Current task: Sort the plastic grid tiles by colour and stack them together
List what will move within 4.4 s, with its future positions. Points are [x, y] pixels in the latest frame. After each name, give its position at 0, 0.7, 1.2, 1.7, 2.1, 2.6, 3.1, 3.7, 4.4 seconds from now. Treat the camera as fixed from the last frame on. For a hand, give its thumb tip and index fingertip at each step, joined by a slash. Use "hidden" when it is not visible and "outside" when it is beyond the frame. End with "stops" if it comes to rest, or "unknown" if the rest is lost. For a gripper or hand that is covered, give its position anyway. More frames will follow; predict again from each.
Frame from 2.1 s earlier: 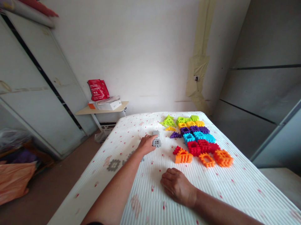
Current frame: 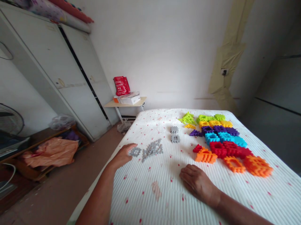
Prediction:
grey square frame tile: [135, 152] [151, 163] [164, 160] [163, 160] [173, 137] [174, 137] stops
left hand: [128, 158]/[137, 146] [153, 155]/[158, 152] [157, 160]/[160, 152] [158, 166]/[163, 156] [166, 142]/[171, 133] [169, 140]/[174, 131] [170, 140]/[175, 132] [168, 140]/[173, 130] [142, 151]/[143, 148]
right hand: [183, 177]/[183, 182] [183, 178]/[185, 183] [183, 178]/[185, 183] [183, 178]/[185, 183] [183, 179]/[185, 183] [183, 179]/[185, 183] [183, 179]/[185, 183] [183, 179]/[185, 183] [177, 171]/[177, 175]

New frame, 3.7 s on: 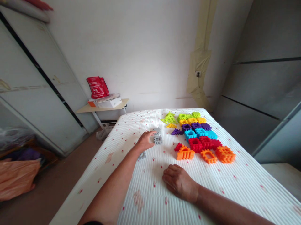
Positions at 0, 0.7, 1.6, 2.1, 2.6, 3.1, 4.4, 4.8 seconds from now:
grey square plastic tile: hidden [128, 162] [125, 164] [123, 164] [129, 160] [138, 163] [157, 138] [157, 139]
left hand: [151, 143]/[156, 132] [122, 160]/[124, 156] [118, 166]/[124, 163] [116, 162]/[121, 160] [126, 159]/[128, 157] [132, 169]/[138, 157] [153, 141]/[154, 135] [153, 141]/[155, 136]
right hand: [166, 181]/[168, 185] [160, 174]/[160, 178] [144, 161]/[146, 160] [135, 159]/[136, 155] [136, 159]/[136, 156] [147, 169]/[144, 162] [165, 181]/[161, 178] [165, 182]/[162, 181]

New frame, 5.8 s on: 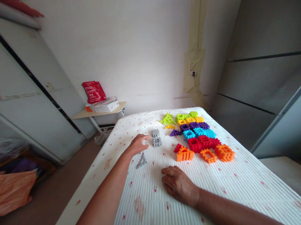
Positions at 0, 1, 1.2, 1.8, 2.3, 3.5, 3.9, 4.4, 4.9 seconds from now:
grey triangular tile: hidden [150, 163] [150, 163] [156, 157] stops
grey triangular tile: [142, 161] [142, 161] [142, 161] [142, 161] [142, 161] [138, 168] [139, 169] [140, 168] [148, 162]
left hand: [146, 146]/[150, 138] [140, 167]/[147, 161] [140, 168]/[148, 157] [148, 169]/[154, 161] [142, 163]/[147, 156] [137, 164]/[145, 157] [138, 168]/[141, 166] [141, 164]/[144, 165] [149, 158]/[152, 159]
right hand: [166, 183]/[166, 187] [160, 184]/[157, 179] [151, 186]/[150, 173] [157, 170]/[157, 163] [156, 175]/[156, 172] [156, 178]/[158, 183] [158, 170]/[156, 171] [157, 163]/[159, 164] [166, 160]/[165, 161]

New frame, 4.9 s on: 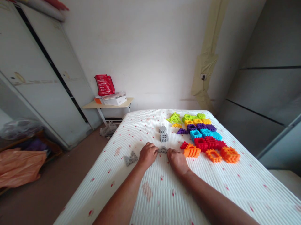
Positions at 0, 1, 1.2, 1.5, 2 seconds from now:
left hand: [156, 151]/[158, 152] [156, 154]/[158, 154] [157, 154]/[159, 154] [157, 154]/[158, 154] [144, 153]/[148, 150]
right hand: [172, 154]/[170, 155] [173, 154]/[170, 154] [173, 154]/[170, 154] [173, 154]/[170, 154] [166, 158]/[164, 157]

